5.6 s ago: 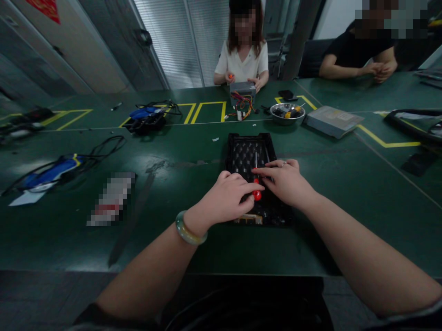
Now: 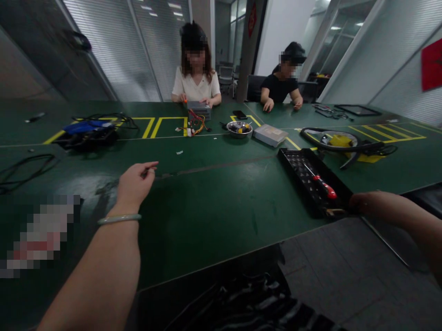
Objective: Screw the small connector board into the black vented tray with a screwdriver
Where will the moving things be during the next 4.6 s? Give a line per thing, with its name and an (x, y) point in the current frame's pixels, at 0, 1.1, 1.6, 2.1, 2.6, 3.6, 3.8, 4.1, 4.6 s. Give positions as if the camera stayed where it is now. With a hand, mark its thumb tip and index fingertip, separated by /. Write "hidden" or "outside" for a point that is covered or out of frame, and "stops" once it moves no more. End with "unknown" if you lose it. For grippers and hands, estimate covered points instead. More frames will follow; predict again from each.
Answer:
right hand: (361, 208)/(351, 207) (354, 210)/(350, 210) (344, 209)/(351, 208) (353, 204)/(355, 202) (344, 204)/(348, 206) (330, 208)/(328, 209) (330, 209)/(324, 210) (330, 197)/(325, 193) (352, 207)/(363, 209)

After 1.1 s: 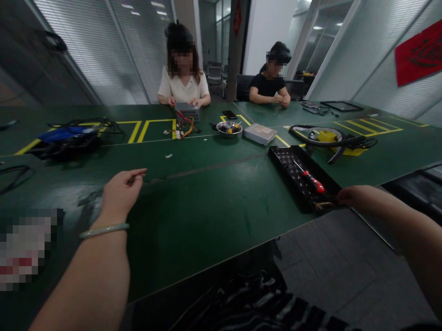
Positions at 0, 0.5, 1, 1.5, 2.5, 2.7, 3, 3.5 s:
right hand: (341, 202)/(337, 203) (332, 202)/(338, 200) (339, 196)/(342, 194) (331, 197)/(336, 199) (319, 202)/(316, 203) (318, 203)/(313, 204) (318, 191)/(313, 188) (339, 199)/(349, 200)

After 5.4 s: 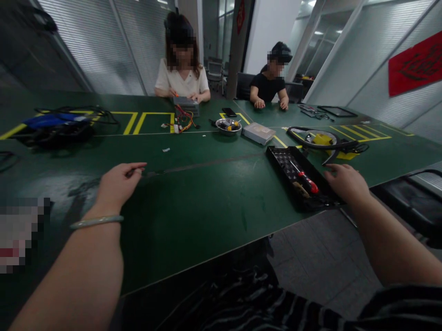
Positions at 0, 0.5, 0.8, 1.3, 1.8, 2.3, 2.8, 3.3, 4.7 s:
black vented tray: (300, 177) (265, 182) (245, 185) (211, 191) (203, 187) (201, 184) stops
left hand: (138, 171)/(144, 166) (137, 169)/(144, 165) (125, 170)/(130, 164) (132, 170)/(136, 164) (176, 179)/(173, 172) (177, 183)/(179, 170) stops

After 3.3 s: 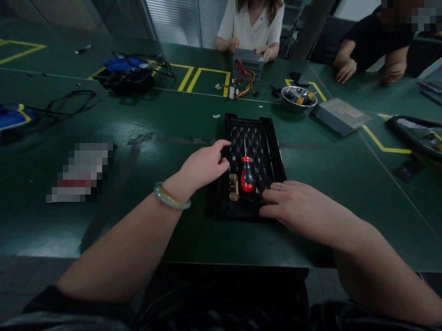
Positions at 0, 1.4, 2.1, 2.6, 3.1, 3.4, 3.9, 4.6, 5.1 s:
small yellow connector board: (233, 187) (233, 187) (233, 187) (233, 187) (233, 187) (233, 187) (240, 189) (240, 187) (242, 177)
left hand: (225, 161)/(229, 144) (227, 160)/(232, 144) (229, 159)/(233, 144) (251, 171)/(258, 158) (258, 177)/(262, 173) (252, 178)/(254, 171) (243, 186)/(241, 176) (238, 180)/(237, 174) (238, 168)/(242, 164)
right hand: (269, 214)/(265, 219) (275, 214)/(269, 220) (277, 215)/(268, 220) (265, 162)/(262, 147) (263, 174)/(259, 156) (264, 176)/(257, 163) (252, 193)/(249, 178) (257, 186)/(254, 182) (262, 185)/(260, 183)

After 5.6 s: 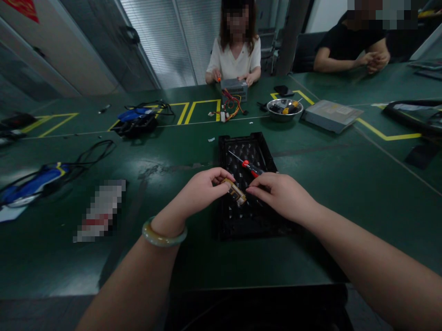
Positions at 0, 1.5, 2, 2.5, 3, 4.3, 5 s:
small yellow connector board: (235, 191) (247, 230) (248, 230) (246, 230) (246, 230) (246, 231) (250, 231)
left hand: (230, 185)/(234, 182) (236, 177)/(234, 185) (237, 182)/(237, 184) (236, 183)/(237, 183) (236, 185)/(237, 183) (236, 186)/(237, 183) (237, 195)/(241, 193)
right hand: (249, 189)/(250, 192) (258, 224)/(258, 226) (257, 225)/(257, 228) (256, 223)/(255, 227) (255, 224)/(258, 228) (253, 224)/(257, 227) (261, 195)/(260, 196)

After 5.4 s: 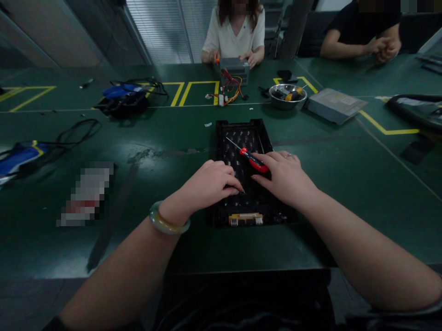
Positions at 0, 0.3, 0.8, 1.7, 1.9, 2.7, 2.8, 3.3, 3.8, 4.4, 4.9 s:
red and black screwdriver: (251, 159) (251, 159) (253, 155) (311, 139) (276, 163) (263, 182) (263, 182) (262, 178) (265, 177) (264, 181) (263, 182)
left hand: (237, 191)/(241, 192) (237, 192)/(243, 194) (237, 190)/(237, 191) (232, 164)/(231, 163) (238, 170)/(235, 164) (248, 191)/(248, 167) (248, 191)/(248, 168) (246, 188)/(247, 169) (244, 180)/(248, 171) (242, 179)/(246, 178) (241, 182)/(244, 180)
right hand: (255, 174)/(254, 154) (257, 173)/(252, 155) (261, 165)/(256, 149) (309, 137)/(318, 128) (263, 171)/(261, 159) (254, 189)/(247, 182) (254, 188)/(246, 181) (253, 185)/(248, 179) (256, 182)/(251, 175) (255, 184)/(249, 176) (256, 185)/(249, 178)

